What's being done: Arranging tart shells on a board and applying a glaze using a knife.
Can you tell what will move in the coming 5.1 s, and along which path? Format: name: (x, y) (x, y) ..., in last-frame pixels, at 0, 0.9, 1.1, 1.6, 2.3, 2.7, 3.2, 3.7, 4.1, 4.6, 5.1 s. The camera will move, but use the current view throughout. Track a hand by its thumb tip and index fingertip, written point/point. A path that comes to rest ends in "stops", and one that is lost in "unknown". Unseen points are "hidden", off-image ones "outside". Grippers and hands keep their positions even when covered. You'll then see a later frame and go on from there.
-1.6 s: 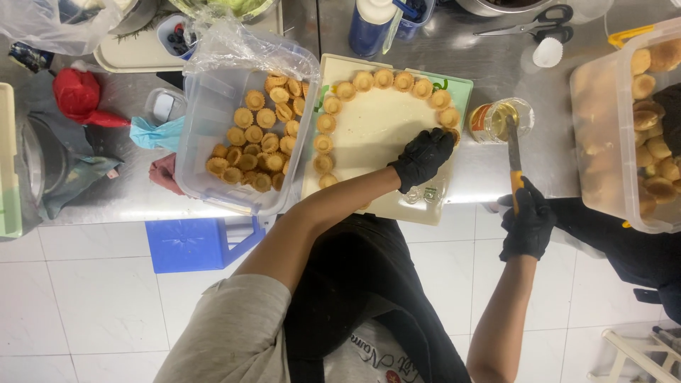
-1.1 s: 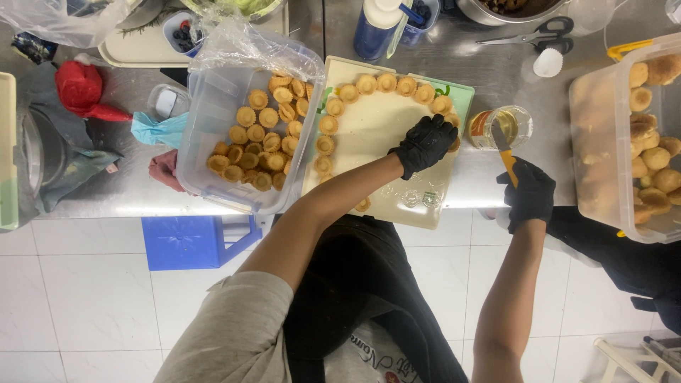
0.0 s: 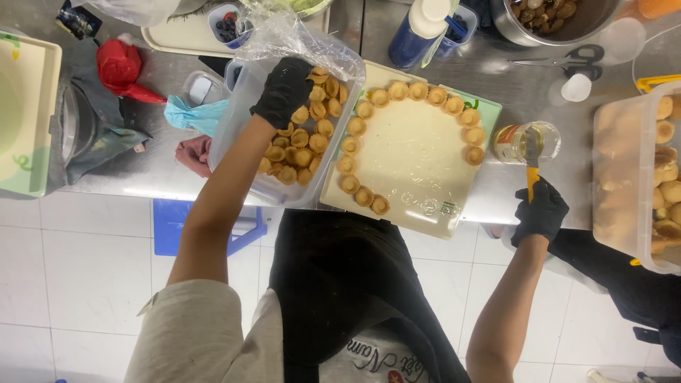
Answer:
yellow-handled knife: (532, 166) (553, 163) (522, 163) (416, 154) (520, 170) (552, 201) (540, 172) (532, 160) (530, 165) (511, 173) (431, 163)
tart shell: hidden hidden hidden (347, 100) (446, 151) (463, 159) (462, 158) (469, 164) stops
tart shell: hidden hidden hidden hidden hidden hidden hidden hidden hidden (334, 116) (403, 101)
left hand: (307, 80)/(307, 70) (324, 86)/(326, 79) (324, 88)/(328, 80) (324, 104)/(330, 88) (433, 163)/(432, 157) (453, 177)/(452, 176) (453, 178)/(460, 172) (417, 181)/(431, 166) (296, 89)/(295, 85) (324, 121)/(322, 114) (383, 116)/(389, 107)
right hand: (541, 182)/(534, 176) (549, 197)/(540, 183) (525, 200)/(518, 179) (431, 197)/(438, 173) (510, 215)/(520, 193) (544, 238)/(547, 223) (538, 198)/(544, 185) (543, 171)/(534, 168) (534, 188)/(524, 177) (522, 206)/(513, 191) (438, 212)/(449, 191)

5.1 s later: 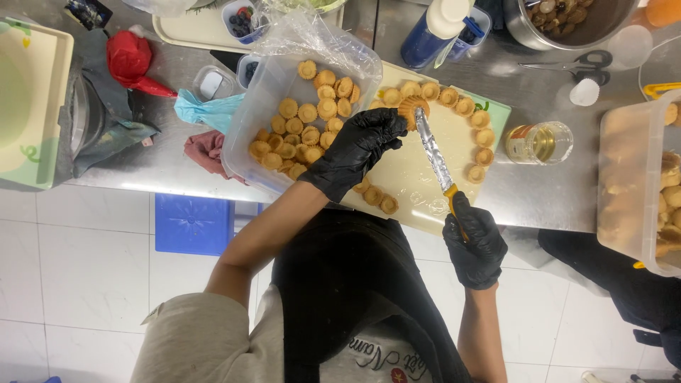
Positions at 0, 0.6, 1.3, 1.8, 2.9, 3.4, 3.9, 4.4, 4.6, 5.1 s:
yellow-handled knife: (442, 172) (459, 185) (564, 220) (556, 208) (554, 175) (528, 169) (415, 165) (430, 170) (434, 175) (570, 219)
tart shell: (413, 111) (433, 126) (467, 199) (462, 189) stops
tart shell: hidden hidden hidden hidden hidden hidden (366, 117) (389, 117) (398, 116) (457, 189)
left hand: (394, 125)/(400, 117) (411, 135)/(418, 135) (452, 205)/(463, 199) (452, 199)/(459, 194) (324, 98)/(325, 92) (327, 111)/(326, 104) (345, 130)/(350, 122) (366, 133)/(370, 125) (375, 132)/(379, 125) (437, 192)/(446, 186)
right hand: (448, 221)/(460, 201) (486, 231)/(477, 214) (571, 264)/(552, 246) (564, 241)/(553, 233) (551, 200)/(541, 189) (536, 202)/(525, 190) (438, 207)/(442, 184) (438, 218)/(449, 204) (442, 227)/(454, 212) (557, 263)/(540, 251)

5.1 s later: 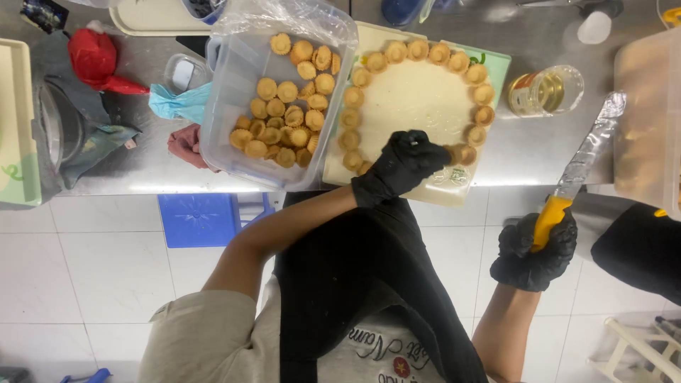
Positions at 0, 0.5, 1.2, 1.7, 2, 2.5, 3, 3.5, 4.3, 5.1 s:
yellow-handled knife: (575, 176) (559, 161) (545, 125) (568, 135) (532, 143) (444, 140) (535, 145) (553, 151) (552, 124) (538, 132)
tart shell: (452, 155) (451, 172) stops
tart shell: hidden hidden hidden hidden (330, 98) (414, 79) (446, 151) (437, 177) stops
left hand: (431, 161)/(439, 154) (443, 184)/(447, 176) (397, 153)/(405, 141) (294, 92)/(293, 92) (317, 105)/(317, 95) (394, 95)/(402, 86) (429, 161)/(431, 149) (429, 189)/(432, 185) (370, 135)/(376, 113) (354, 100)/(361, 89)
right hand: (563, 224)/(544, 213) (563, 204)/(549, 195) (561, 138)/(551, 136) (571, 166)/(558, 152) (543, 178)/(532, 164) (455, 194)/(468, 173) (535, 196)/(536, 174) (561, 186)/(555, 171) (570, 140)/(555, 138) (549, 168)/(535, 154)

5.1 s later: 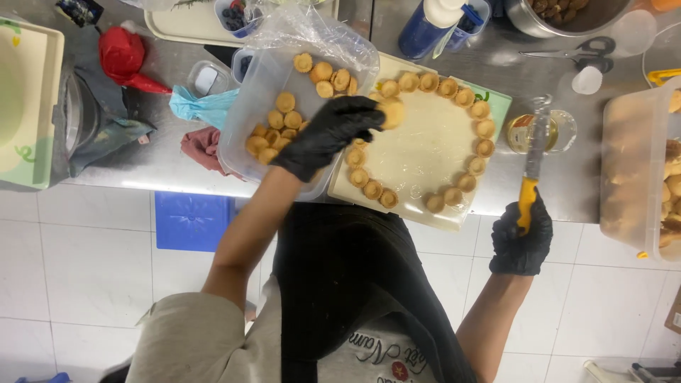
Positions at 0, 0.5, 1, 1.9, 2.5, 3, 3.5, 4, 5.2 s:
yellow-handled knife: (532, 167) (457, 165) (498, 171) (555, 175) (549, 157) (548, 172) (546, 176) (555, 186) (439, 162)
tart shell: (389, 113) (437, 111) (438, 189) (418, 204) stops
left hand: (368, 117)/(376, 108) (423, 124)/(428, 119) (426, 193)/(431, 181) (408, 212)/(411, 205) (385, 204)/(390, 195) (404, 212)/(413, 203) (413, 216)/(416, 211) (393, 152)/(395, 146) (369, 118)/(377, 103)
right hand: (539, 201)/(528, 187) (458, 214)/(472, 195) (497, 216)/(509, 196) (556, 200)/(556, 190) (558, 177)/(549, 172) (551, 198)/(539, 185) (548, 203)/(538, 190) (553, 214)/(541, 200) (460, 213)/(464, 190)

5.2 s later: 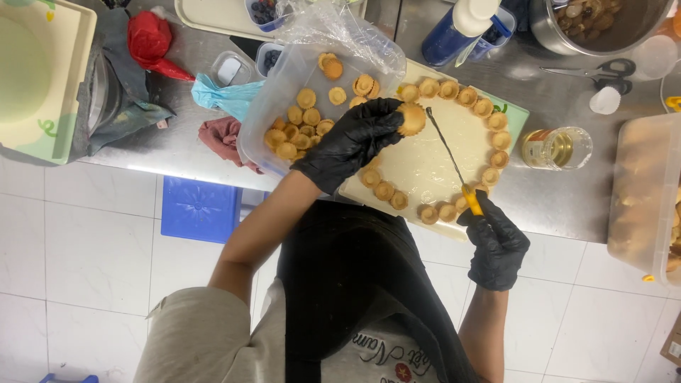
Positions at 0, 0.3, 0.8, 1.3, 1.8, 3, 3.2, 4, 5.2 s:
yellow-handled knife: (458, 170) (459, 175) (491, 194) (456, 184) (459, 183) (436, 186) (428, 183) (478, 186) (484, 163)
tart shell: (411, 118) (435, 120) (438, 201) (422, 208) (424, 207) (422, 210) (419, 209) (411, 212) (411, 212)
left hand: (392, 123)/(400, 109) (415, 131)/(419, 113) (423, 210)/(433, 206) (407, 221)/(413, 217) (408, 214)/(409, 212) (391, 210)/(397, 203) (389, 201)/(391, 187) (406, 199)/(401, 153) (415, 193)/(412, 152)
right hand: (476, 222)/(482, 200) (463, 227)/(477, 212) (483, 230)/(481, 221) (440, 212)/(456, 210) (442, 211)/(458, 207) (423, 212)/(438, 214) (420, 211)/(435, 216) (447, 207)/(467, 204) (458, 189)/(497, 184)

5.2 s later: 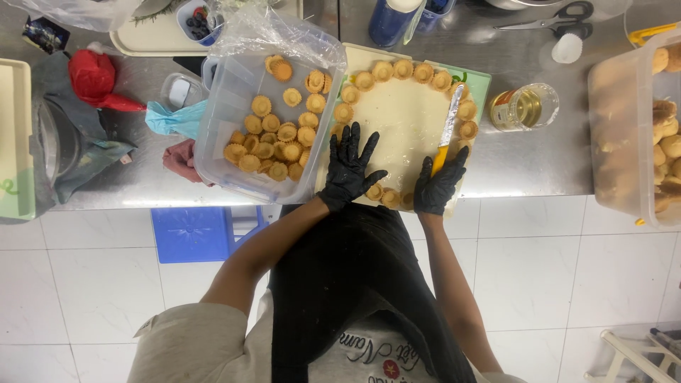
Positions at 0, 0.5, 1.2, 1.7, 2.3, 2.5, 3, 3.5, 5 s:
yellow-handled knife: (448, 131) (546, 136) (543, 133) (536, 152) (476, 138) (466, 148) (465, 160) (489, 151) (440, 166)
tart shell: hidden hidden (294, 89) (517, 95) (450, 95) (408, 98) (405, 85) (386, 92) hidden
tart shell: (282, 70) (282, 70) (282, 70) (282, 70) (282, 70) (282, 70) (282, 70) (282, 70) (384, 94)
left hand: (385, 175)/(374, 134) (284, 90)/(284, 82) (284, 101)/(283, 89) (508, 97)/(510, 99) (432, 106)/(437, 99) (412, 109)/(407, 107) (390, 94)/(392, 94) (326, 80)/(316, 85) (376, 118)/(380, 82)
right hand: (428, 163)/(465, 150) (530, 166)/(551, 145) (548, 158)/(541, 150) (543, 188)/(538, 171) (474, 179)/(487, 159) (476, 180)/(472, 163) (476, 190)/(468, 177) (497, 183)/(489, 170) (465, 201)/(461, 187)

